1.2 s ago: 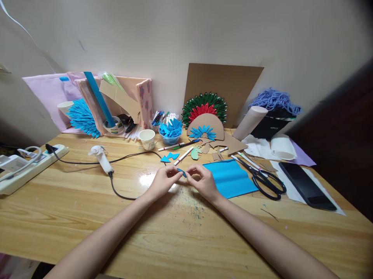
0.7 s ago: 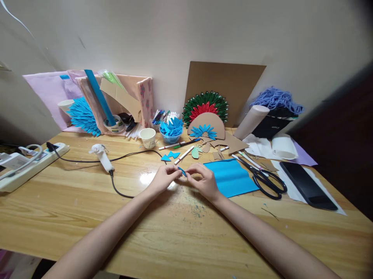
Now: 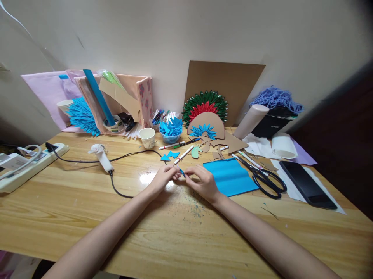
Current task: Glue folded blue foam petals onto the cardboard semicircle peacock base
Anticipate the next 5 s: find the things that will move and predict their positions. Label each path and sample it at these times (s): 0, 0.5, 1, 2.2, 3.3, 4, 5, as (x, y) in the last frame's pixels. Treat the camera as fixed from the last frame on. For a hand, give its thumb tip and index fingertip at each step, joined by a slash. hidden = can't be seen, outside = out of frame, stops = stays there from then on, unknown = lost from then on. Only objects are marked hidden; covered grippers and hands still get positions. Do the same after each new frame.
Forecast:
left hand: (181, 169)/(181, 175) (183, 169)/(178, 176) (181, 168)/(184, 167) (181, 172)/(185, 172) (184, 172)/(183, 178) (185, 173)/(187, 177) (185, 173)/(183, 175)
right hand: (186, 176)/(183, 177) (185, 175)/(184, 175) (186, 171)/(187, 169) (185, 171)/(183, 169) (186, 174)/(183, 172) (186, 171)/(187, 171) (185, 174)/(188, 175)

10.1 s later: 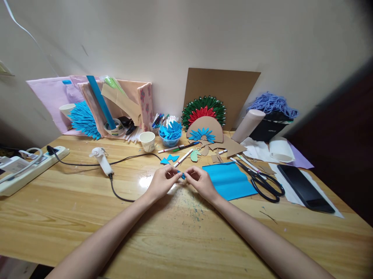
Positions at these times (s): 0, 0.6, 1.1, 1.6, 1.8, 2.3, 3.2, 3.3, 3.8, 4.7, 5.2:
small folded blue foam petal: (182, 175) (182, 175) (96, 179) (88, 172) (90, 171) (98, 174) stops
white hot glue gun: (103, 160) (103, 160) (103, 160) (105, 160) (114, 161) (118, 174) stops
left hand: (182, 173)/(180, 177) (180, 170)/(179, 174) (92, 178)/(95, 178) (81, 172)/(85, 173) (85, 172)/(89, 173) (93, 173)/(96, 175) (92, 174)/(96, 175) (92, 174)/(96, 175) (91, 174)/(95, 176) (93, 174)/(96, 176) (90, 173)/(94, 177)
right hand: (185, 174)/(186, 177) (186, 173)/(186, 176) (146, 184)/(147, 179) (101, 166)/(102, 166) (109, 172)/(111, 171) (115, 183)/(117, 187) (114, 183)/(115, 186) (115, 183)/(115, 186) (116, 184)/(117, 190) (115, 185)/(115, 190) (116, 183)/(117, 188)

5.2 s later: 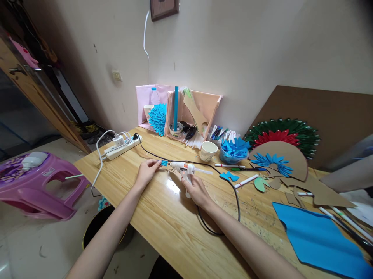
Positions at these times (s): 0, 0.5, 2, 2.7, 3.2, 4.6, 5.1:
small folded blue foam petal: (164, 163) (165, 163) (165, 164) (160, 161) (162, 166) (248, 193) (249, 194)
white hot glue gun: (184, 170) (186, 169) (185, 170) (186, 168) (176, 155) (184, 157) (184, 157)
left hand: (162, 161)/(162, 165) (163, 162)/(162, 164) (163, 163)/(163, 163) (159, 159)/(158, 160) (162, 166)/(160, 166) (249, 189)/(243, 194) (250, 191)/(245, 195)
right hand: (183, 178)/(181, 183) (184, 177)/(181, 181) (184, 178)/(183, 183) (184, 174)/(181, 179) (173, 164)/(175, 161) (252, 201)/(253, 194) (253, 201)/(253, 195)

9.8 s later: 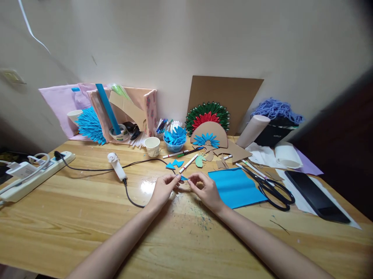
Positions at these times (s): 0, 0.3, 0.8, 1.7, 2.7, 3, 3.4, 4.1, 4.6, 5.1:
left hand: (183, 176)/(184, 182) (184, 176)/(184, 183) (180, 174)/(180, 182) (179, 179)/(181, 177) (180, 179)/(179, 174) (182, 178)/(179, 175) (182, 178)/(180, 181) (181, 182)/(180, 183) stops

